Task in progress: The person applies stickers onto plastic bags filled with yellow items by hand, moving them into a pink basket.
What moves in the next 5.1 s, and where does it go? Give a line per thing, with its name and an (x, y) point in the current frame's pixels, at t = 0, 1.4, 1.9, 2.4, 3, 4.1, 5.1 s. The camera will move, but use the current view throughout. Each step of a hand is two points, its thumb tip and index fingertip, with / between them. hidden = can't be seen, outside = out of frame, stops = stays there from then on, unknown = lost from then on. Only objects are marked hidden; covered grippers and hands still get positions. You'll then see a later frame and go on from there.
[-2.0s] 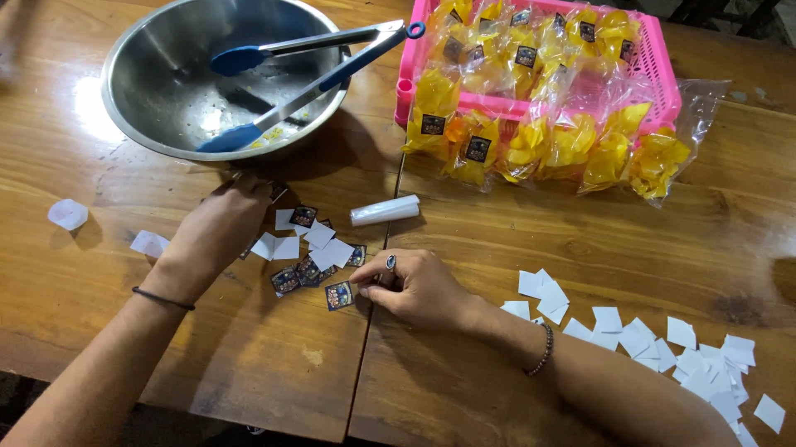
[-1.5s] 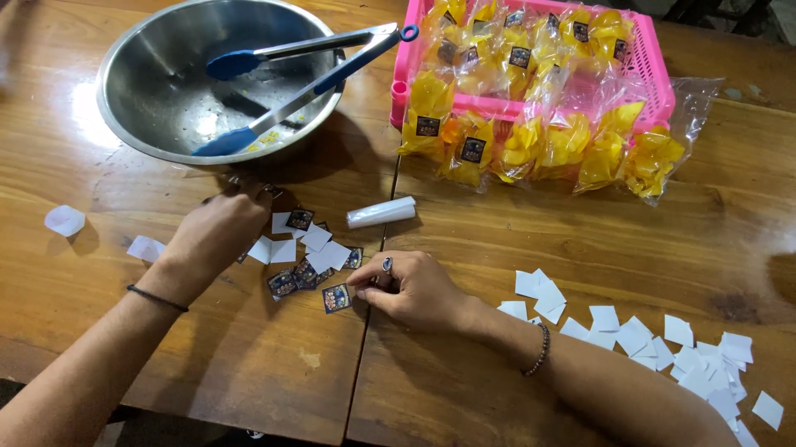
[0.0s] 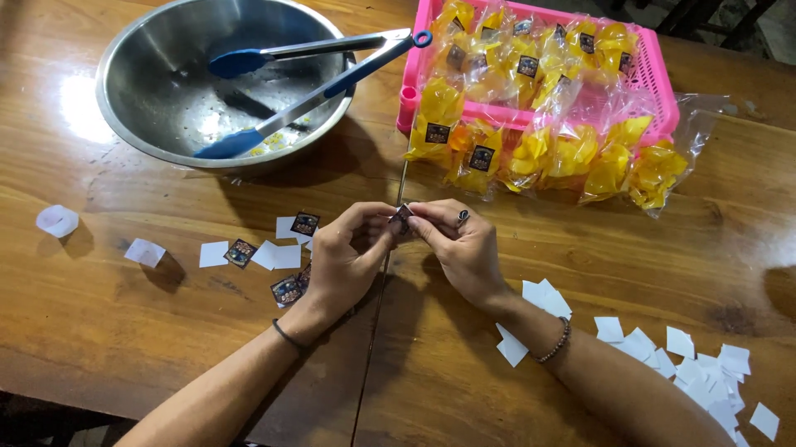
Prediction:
black printed sticker: (400, 219) (418, 207) (535, 165) (527, 163) (531, 161) stops
black printed sticker: (305, 223) (305, 223) (305, 223) (305, 223) (305, 223) (305, 223) (408, 239)
left hand: (394, 226)/(393, 212) (382, 221)/(388, 229) (392, 227)/(392, 242) (389, 225)/(394, 235) (391, 224)/(392, 220) (290, 276)/(273, 244) (283, 228)/(291, 221)
right hand: (414, 218)/(413, 204) (431, 209)/(427, 188) (547, 162)/(549, 156) (538, 161)/(543, 159) (516, 171)/(539, 199) (529, 339)/(509, 311) (511, 391)/(489, 358)

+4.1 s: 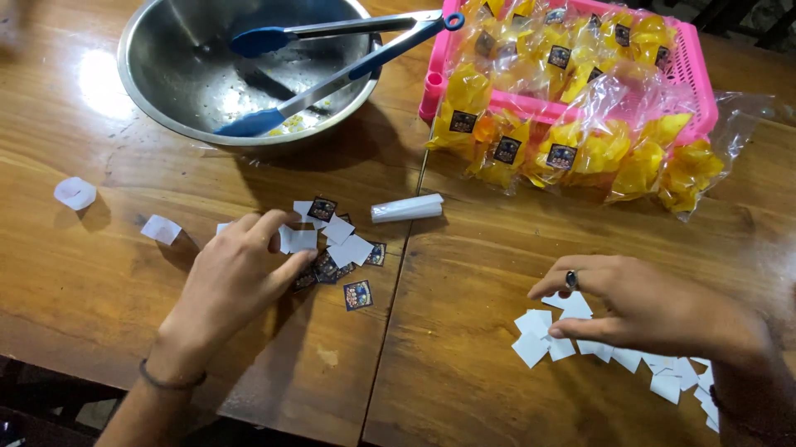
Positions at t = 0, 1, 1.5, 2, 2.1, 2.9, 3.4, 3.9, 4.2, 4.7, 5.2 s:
black printed sticker: (322, 209) (428, 227) (474, 235) (476, 239) (479, 244) (467, 254) (471, 260) stops
left hand: (310, 255)/(294, 222) (304, 208)/(312, 201) (465, 240)/(470, 229) (474, 244)/(486, 234) (471, 253)/(488, 239) (474, 249)/(476, 234) (478, 254)/(481, 240) (476, 255)/(482, 242) (477, 256)/(481, 245) (475, 250)/(480, 238) (476, 252)/(479, 239)
right hand: (551, 332)/(531, 303) (533, 383)/(512, 349) (489, 243)/(478, 238) (487, 246)/(480, 236) (488, 248)/(484, 236) (478, 257)/(473, 252) (475, 262)/(472, 257) stops

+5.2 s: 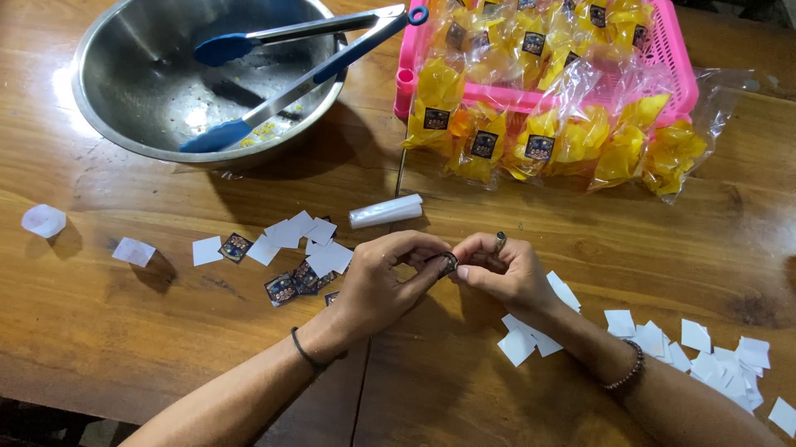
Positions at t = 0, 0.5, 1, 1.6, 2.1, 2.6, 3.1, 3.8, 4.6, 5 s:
black printed sticker: (449, 263) (448, 264) (444, 259) (452, 273) (449, 260) (466, 264) (594, 148) (584, 144) stops
white sticker backing paper: hidden hidden hidden (457, 262) (552, 278) hidden hidden hidden hidden hidden
left hand: (448, 259)/(450, 245) (447, 258)/(452, 245) (444, 255)/(444, 240) (453, 265)/(463, 257) (435, 255)/(440, 246) (444, 276)/(444, 243) (440, 270)/(443, 241) (439, 268)/(443, 238) (325, 282)/(319, 265) (275, 307)/(258, 264)
right hand: (455, 270)/(449, 263) (456, 269)/(451, 265) (459, 265)/(450, 260) (464, 259)/(453, 262) (545, 282)/(553, 282) (467, 260)/(460, 251) (605, 142)/(611, 135) (597, 135)/(599, 135) (603, 134)/(607, 130) (606, 129)/(605, 129)

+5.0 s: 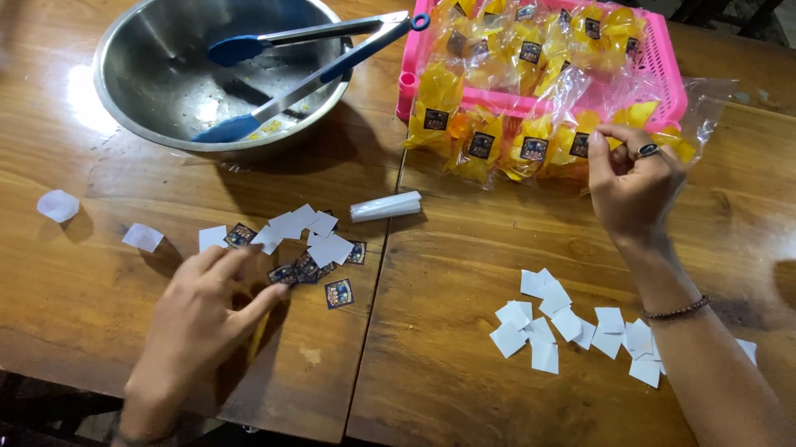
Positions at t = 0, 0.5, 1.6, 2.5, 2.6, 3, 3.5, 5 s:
black printed sticker: (284, 277) (286, 281) (439, 278) (435, 273) (455, 266) (623, 157) (626, 154) (630, 150)
white sticker backing paper: hidden hidden hidden (430, 262) (432, 268) (443, 277) (444, 281) hidden
left hand: (280, 291)/(266, 251) (282, 289)/(277, 279) (435, 265)/(433, 261) (424, 263)/(417, 258) (428, 264)/(418, 260) (437, 270)/(420, 270) (439, 275)/(423, 273) (230, 244)/(196, 208)
right hand: (600, 133)/(599, 133) (594, 137)/(591, 139) (441, 266)/(429, 253) (445, 264)/(441, 267) (454, 262)/(452, 261) (630, 155)/(635, 144) (631, 152)/(638, 140) unknown

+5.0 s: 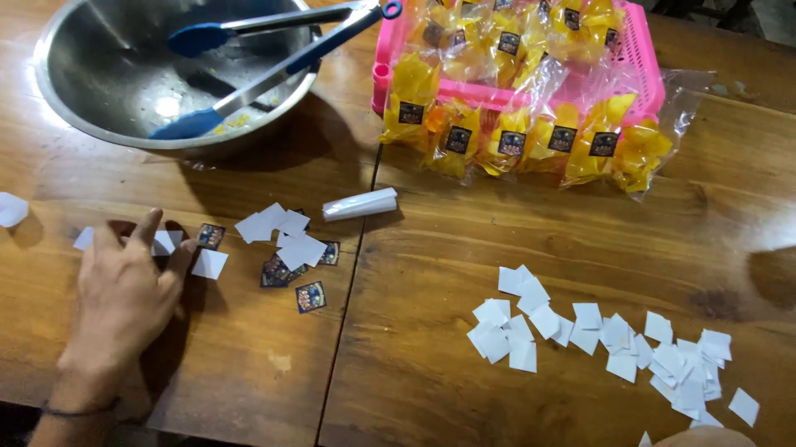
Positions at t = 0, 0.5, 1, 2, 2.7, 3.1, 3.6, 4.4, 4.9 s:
black printed sticker: hidden hidden hidden (425, 233) (404, 244) (412, 252) (415, 265) (407, 260) (408, 257)
left hand: (193, 245)/(155, 207) (255, 243)/(249, 201) (245, 236)/(235, 234) (421, 251)/(417, 248) (409, 250)/(406, 236) (419, 257)/(417, 234) (426, 266)/(426, 249) (418, 261)/(423, 247) (415, 258)/(422, 245)

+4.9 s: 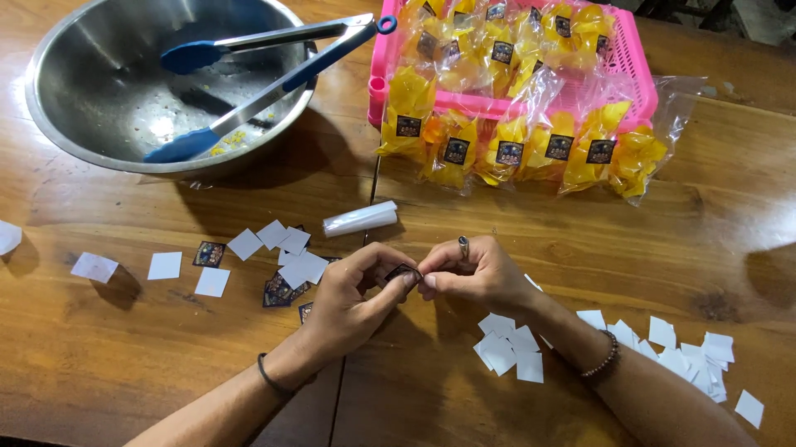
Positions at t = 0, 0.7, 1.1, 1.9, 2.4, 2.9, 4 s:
black printed sticker: (404, 274) (405, 277) (407, 267) (415, 277) (546, 206) (674, 137) (655, 154)
left hand: (411, 276)/(418, 263) (413, 279)/(420, 264) (406, 270)/(411, 255) (412, 271)/(417, 267) (406, 267)/(408, 279) (414, 274)/(408, 289) (415, 274)/(410, 290)
right hand: (427, 281)/(420, 282) (427, 280)/(420, 282) (428, 270)/(425, 259) (422, 268)/(419, 273) (412, 306)/(421, 302) (682, 137)/(709, 119) (635, 156)/(660, 146)

